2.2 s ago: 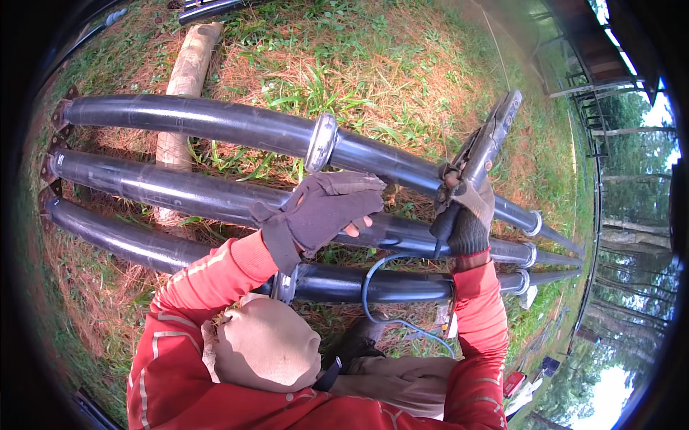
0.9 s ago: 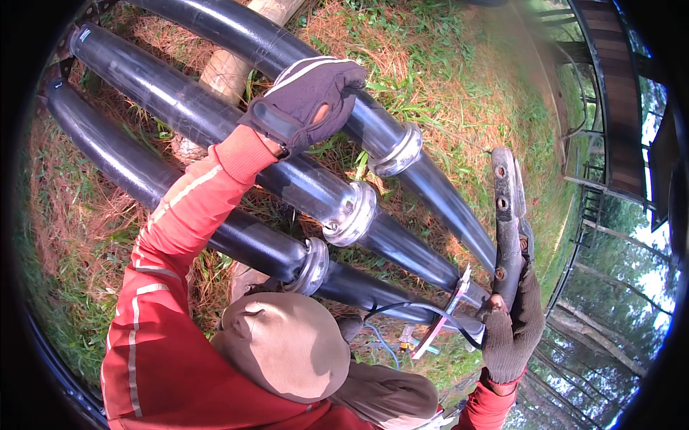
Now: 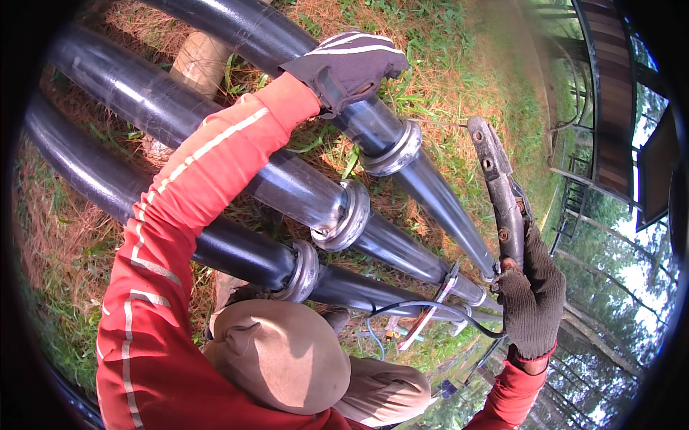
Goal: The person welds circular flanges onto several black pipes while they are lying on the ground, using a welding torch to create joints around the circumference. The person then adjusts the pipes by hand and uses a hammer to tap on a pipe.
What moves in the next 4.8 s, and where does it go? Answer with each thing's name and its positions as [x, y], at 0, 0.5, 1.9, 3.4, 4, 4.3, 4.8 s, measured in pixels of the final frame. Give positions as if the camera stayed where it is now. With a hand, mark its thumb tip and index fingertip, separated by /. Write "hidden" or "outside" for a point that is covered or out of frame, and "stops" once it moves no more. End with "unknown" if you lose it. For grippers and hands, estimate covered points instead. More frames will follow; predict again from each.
welding electrode holder: [506, 210] [518, 206] [504, 202] [497, 200] [493, 201] [492, 199] [503, 194]
left hand: [379, 73]/[400, 65] [376, 70]/[399, 62] [381, 76]/[389, 69] [378, 69]/[397, 64] [384, 78]/[389, 72] [387, 85]/[389, 78] [385, 79]/[389, 74]
right hand: [509, 269]/[525, 220] [526, 274]/[535, 223] [513, 273]/[531, 221] [505, 269]/[524, 221] [497, 273]/[521, 218] [502, 269]/[520, 216] [503, 269]/[528, 218]

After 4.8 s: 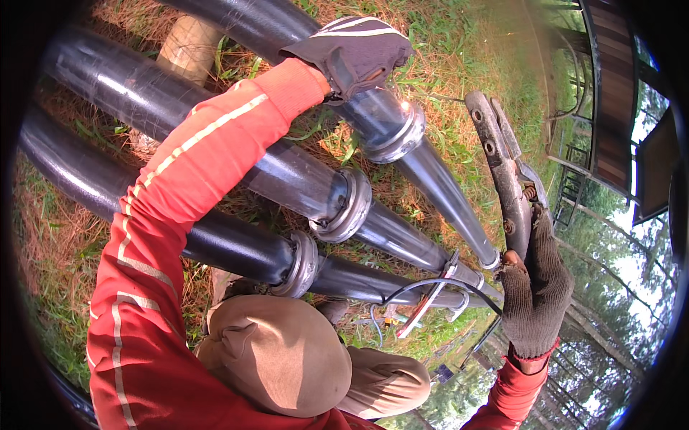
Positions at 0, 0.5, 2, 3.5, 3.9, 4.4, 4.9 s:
welding electrode holder: [511, 186] [499, 189] [496, 186] [501, 191] [498, 191] [502, 186] [496, 189]

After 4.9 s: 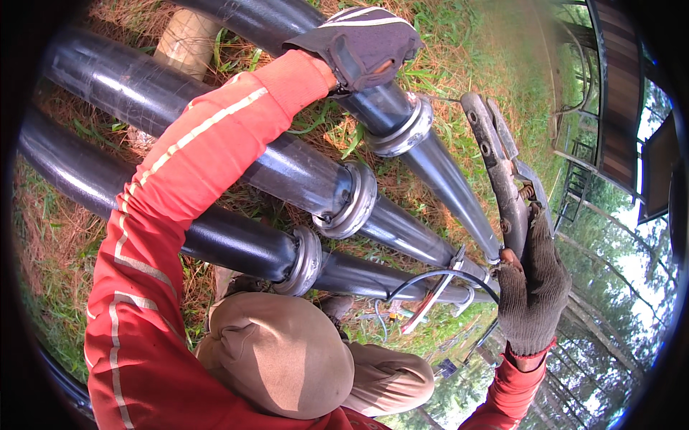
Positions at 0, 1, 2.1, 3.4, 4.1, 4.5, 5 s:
welding electrode holder: [506, 185] [504, 185] [486, 216] [497, 214] [486, 217] stops
left hand: [394, 60]/[395, 56] [390, 60]/[388, 53] [343, 121]/[351, 89] [361, 124]/[372, 96] [357, 117]/[374, 90] [358, 117]/[373, 88] [346, 115]/[356, 95]
right hand: [507, 262]/[533, 210] [508, 258]/[532, 211] [496, 299]/[522, 245] [498, 300]/[525, 251] [494, 295]/[518, 244] stops

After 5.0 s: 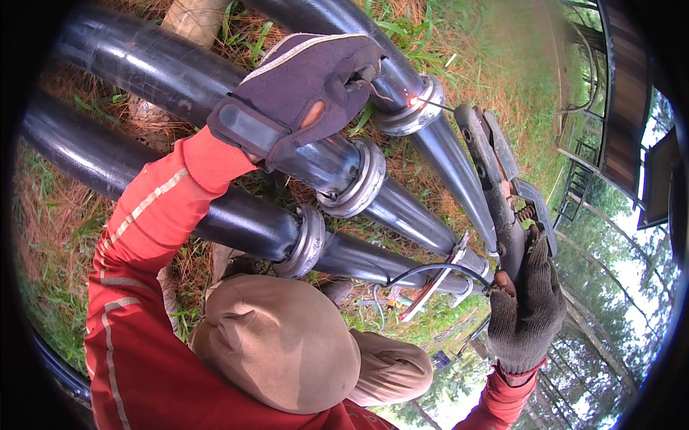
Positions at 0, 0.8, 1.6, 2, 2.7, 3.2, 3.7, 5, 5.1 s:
welding electrode holder: [500, 198] [497, 194] [443, 217] [440, 215] [427, 219] [426, 217] [429, 215] [453, 205] [448, 209]
left hand: [359, 88]/[370, 69] [355, 91]/[365, 65] [350, 107]/[368, 65] [350, 105]/[368, 63] [353, 100]/[367, 60] [348, 105]/[367, 77] [360, 99]/[377, 63] [343, 103]/[357, 61] [345, 102]/[359, 62]
right hand: [501, 284]/[532, 230] [499, 277]/[528, 225] [465, 274]/[475, 237] [465, 269]/[471, 231] [458, 280]/[460, 244] [459, 280]/[460, 246] [456, 280]/[460, 245] [459, 274]/[482, 237] [458, 275]/[479, 238]

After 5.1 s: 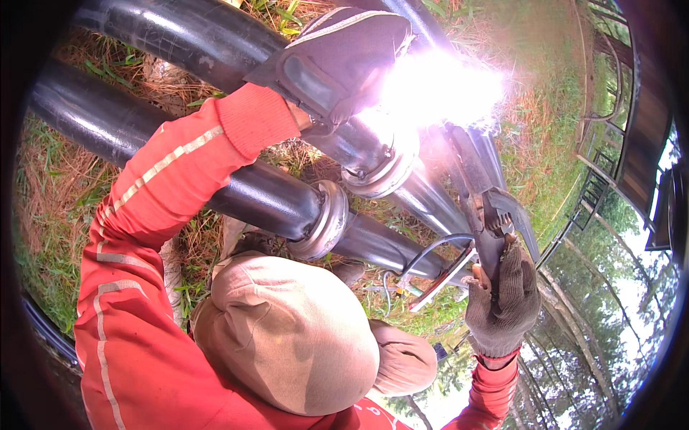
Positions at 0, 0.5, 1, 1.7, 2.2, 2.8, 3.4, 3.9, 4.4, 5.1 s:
welding electrode holder: [480, 201] [471, 200] [473, 199] [490, 197] [488, 194] [492, 192] [490, 193] [490, 189] [501, 194] [489, 191]
left hand: [385, 76]/[403, 36] [393, 74]/[409, 36] [390, 76]/[405, 38] [395, 78]/[409, 42] [398, 77]/[410, 43] [399, 80]/[409, 47] [400, 80]/[414, 44] [397, 82]/[416, 40] [392, 85]/[416, 40] [391, 83]/[409, 39]

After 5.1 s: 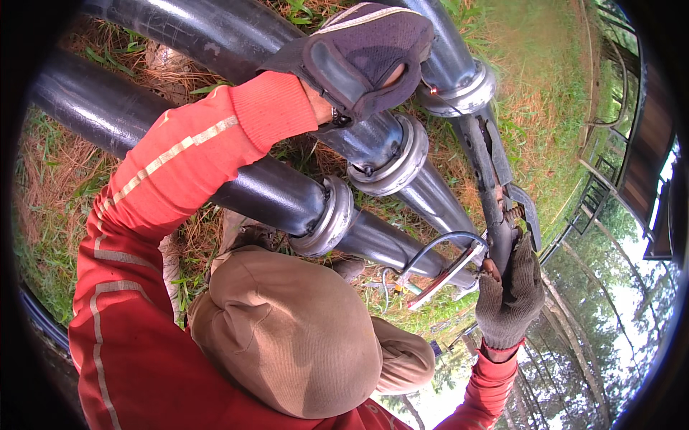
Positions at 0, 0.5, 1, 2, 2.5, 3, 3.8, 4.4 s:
welding electrode holder: [495, 193] [496, 192] [497, 194] [497, 189] [498, 193] [495, 191] [474, 293] [451, 281]
left hand: [402, 78]/[423, 34] [406, 75]/[426, 37] [408, 74]/[426, 43] [411, 65]/[425, 48] [408, 39]/[429, 42] [371, 13]/[410, 30] [428, 47]/[438, 13] [429, 40]/[438, 6]
right hand: [488, 266]/[519, 231] [488, 265]/[519, 231] [488, 268]/[520, 234] [490, 261]/[521, 228] [490, 264]/[520, 232] [487, 260]/[519, 226] [458, 329]/[453, 307] [429, 312]/[432, 289]

